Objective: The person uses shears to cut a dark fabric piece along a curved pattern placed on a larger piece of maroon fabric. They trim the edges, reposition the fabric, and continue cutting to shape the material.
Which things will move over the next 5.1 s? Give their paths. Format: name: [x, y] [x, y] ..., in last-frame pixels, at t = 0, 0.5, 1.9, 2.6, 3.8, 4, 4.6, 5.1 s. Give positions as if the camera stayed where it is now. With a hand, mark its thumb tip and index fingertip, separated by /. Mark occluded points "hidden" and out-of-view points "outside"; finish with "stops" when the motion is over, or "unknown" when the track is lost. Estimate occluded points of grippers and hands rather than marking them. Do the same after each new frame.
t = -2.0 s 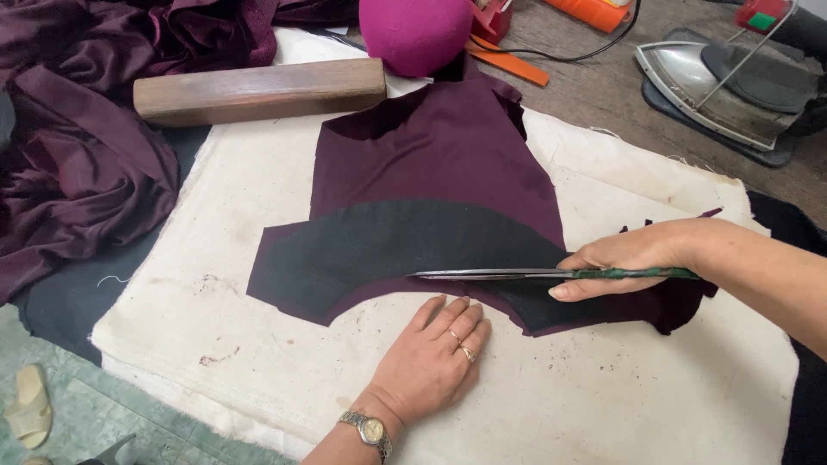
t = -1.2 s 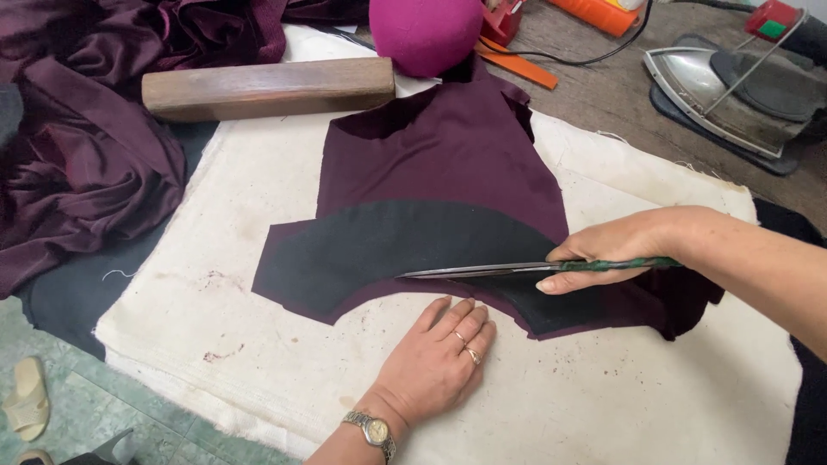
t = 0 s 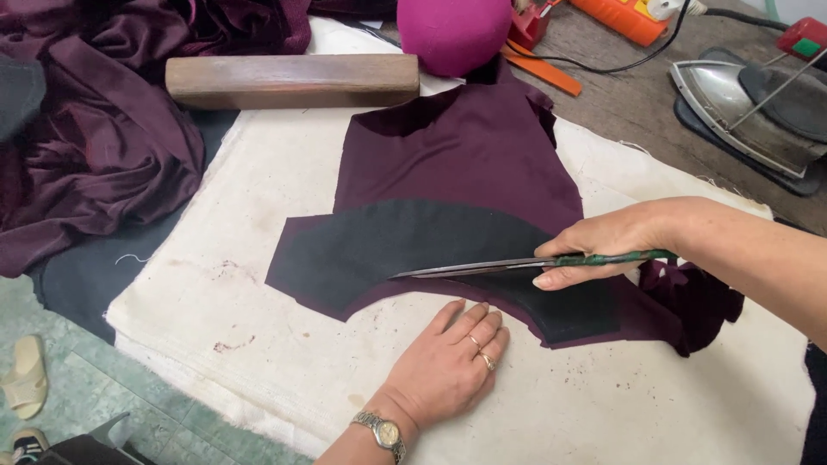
green-handled tailor's shears: [532, 264] [534, 263] [535, 259] [514, 251] [497, 233] [498, 232] [481, 226] [476, 223]
left hand: [498, 363]/[504, 332] [459, 361]/[465, 321] [437, 347]/[427, 309] [434, 347]/[425, 311] [426, 343]/[410, 309] stops
right hand: [536, 286]/[580, 273] [538, 284]/[582, 274] [537, 283]/[579, 266] [519, 274]/[559, 255] [504, 258]/[541, 234] [506, 256]/[539, 236] [492, 250]/[525, 226] [490, 245]/[519, 222]

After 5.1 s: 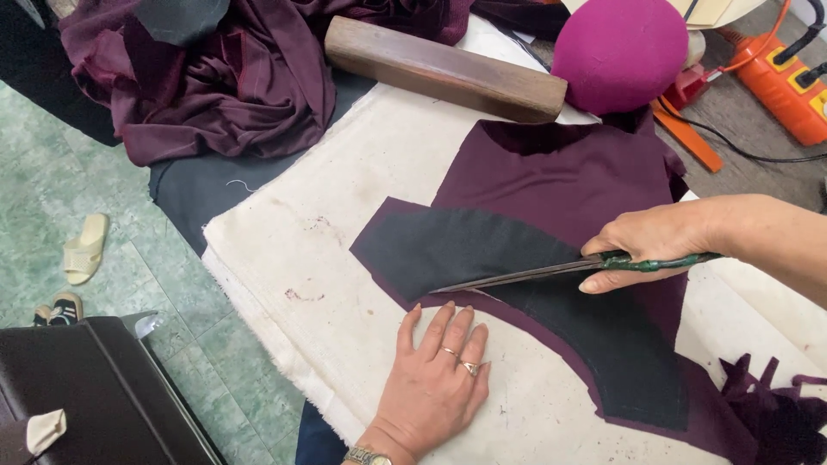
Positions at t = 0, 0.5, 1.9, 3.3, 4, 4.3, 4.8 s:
green-handled tailor's shears: [576, 266] [564, 261] [549, 248] [572, 376] [533, 415] [513, 413] [508, 411]
left hand: [490, 366]/[483, 328] [489, 366]/[482, 328] [489, 366]/[481, 329] [403, 335]/[419, 312] [364, 318]/[389, 301] [365, 323]/[384, 301] [363, 323]/[381, 300]
right hand: [585, 293]/[624, 281] [571, 289]/[610, 273] [558, 274]/[593, 247] [565, 397]/[570, 416] [516, 434]/[534, 459] [494, 426]/[499, 442] [488, 424]/[511, 460]

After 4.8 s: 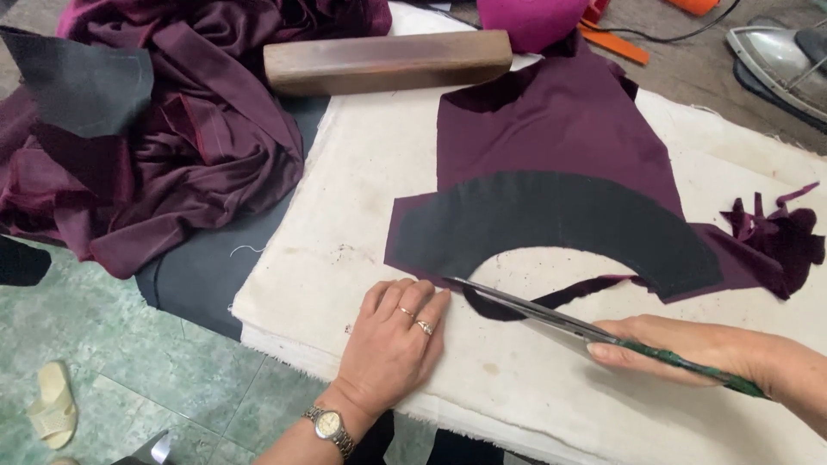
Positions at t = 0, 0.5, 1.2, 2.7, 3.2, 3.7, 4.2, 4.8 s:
green-handled tailor's shears: [597, 335] [595, 335] [576, 324] [562, 318] [561, 316] [539, 308] [542, 313] [537, 306]
long thin maroon fabric strip: [540, 304] [540, 304] [540, 304] [540, 304] [540, 304] [540, 304] [540, 304] [505, 311]
left hand: [440, 321]/[447, 292] [439, 318]/[442, 292] [414, 313]/[417, 279] [393, 305]/[394, 267] [392, 304]/[392, 265] [392, 305]/[390, 267] stops
right hand: [589, 353]/[620, 373] [586, 355]/[631, 362] [567, 345]/[605, 359] [555, 338]/[591, 353] [554, 337]/[597, 341] [532, 330]/[570, 338] [536, 332]/[577, 349] [531, 326]/[572, 335]

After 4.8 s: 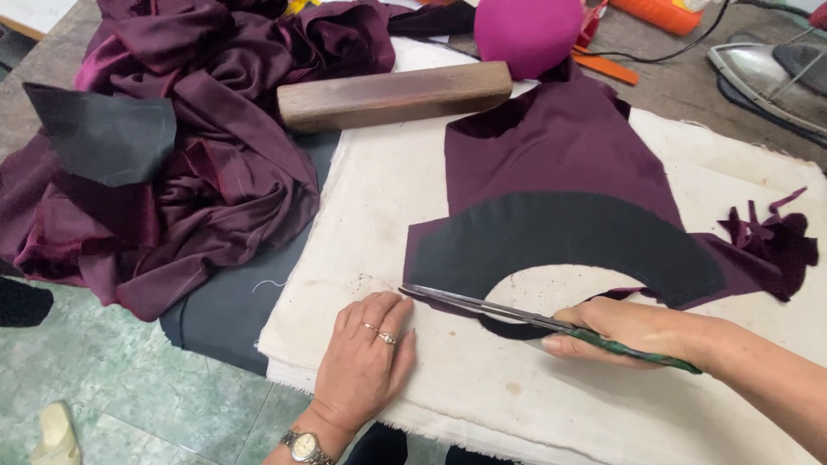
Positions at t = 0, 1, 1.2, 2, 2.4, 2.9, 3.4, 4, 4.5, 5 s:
green-handled tailor's shears: [553, 324] outside outside outside outside [826, 413] [819, 413] [824, 408] [826, 410] [808, 384]
long thin maroon fabric strip: [523, 332] [764, 230] [777, 220] outside stops
left hand: [414, 331]/[410, 301] [809, 269]/[808, 273] outside [749, 228]/[758, 209] [698, 285]/[711, 267] stops
right hand: [549, 345]/[589, 351] outside outside outside outside [823, 414]/[810, 440] [815, 407]/[824, 447] [809, 400]/[799, 435] [804, 400]/outside [794, 375]/[785, 413]

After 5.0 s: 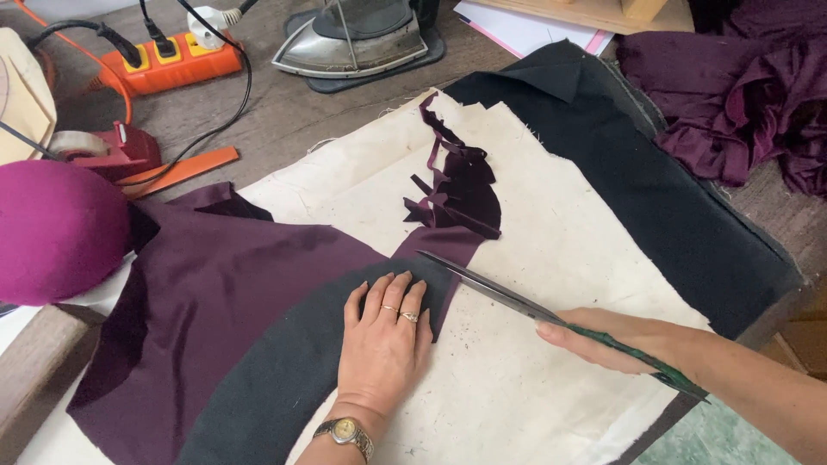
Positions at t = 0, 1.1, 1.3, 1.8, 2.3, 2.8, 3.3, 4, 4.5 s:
green-handled tailor's shears: [550, 318] [544, 256] [548, 236] [562, 203] [523, 181] [512, 171] [512, 163] stops
small maroon fabric offcut: [446, 244] [480, 226] [469, 227] stops
left hand: [425, 311]/[422, 284] [425, 311]/[422, 284] [425, 311]/[421, 284] [492, 344]/[476, 318] [504, 311]/[472, 299] [512, 307]/[471, 294] [509, 311]/[470, 291] stops
right hand: [536, 328]/[559, 352] [529, 265]/[566, 283] [548, 255]/[572, 265] [581, 212]/[584, 208] [548, 174]/[549, 173] [530, 173]/[540, 164] [529, 167]/[533, 157] [533, 169]/[532, 175] [528, 167]/[531, 170]

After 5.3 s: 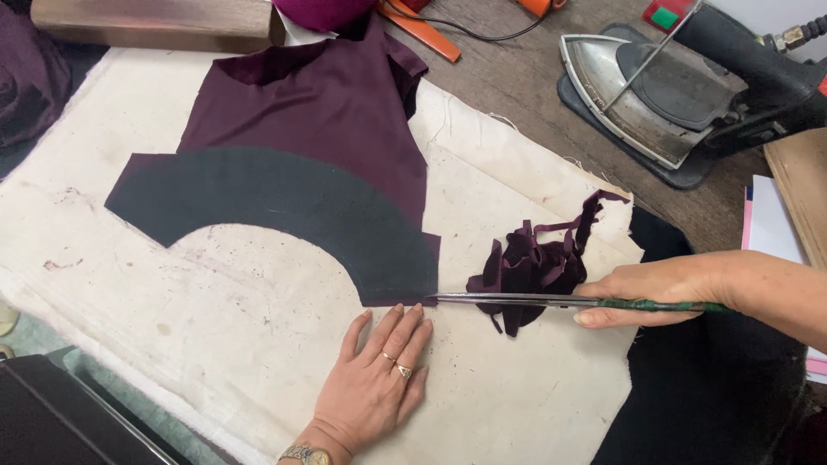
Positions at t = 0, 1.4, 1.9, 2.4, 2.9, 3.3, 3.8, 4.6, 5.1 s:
green-handled tailor's shears: [576, 301] [560, 299] [560, 299] [547, 299] [548, 297] [534, 296] [531, 295] [509, 292] [508, 290]
right hand: [581, 323]/[598, 332] [562, 323]/[601, 319] [561, 322]/[601, 320] [546, 321]/[587, 319] [546, 320]/[587, 313] [533, 319]/[578, 317] [531, 317]/[572, 313] [511, 314]/[545, 320] [509, 312]/[547, 320]

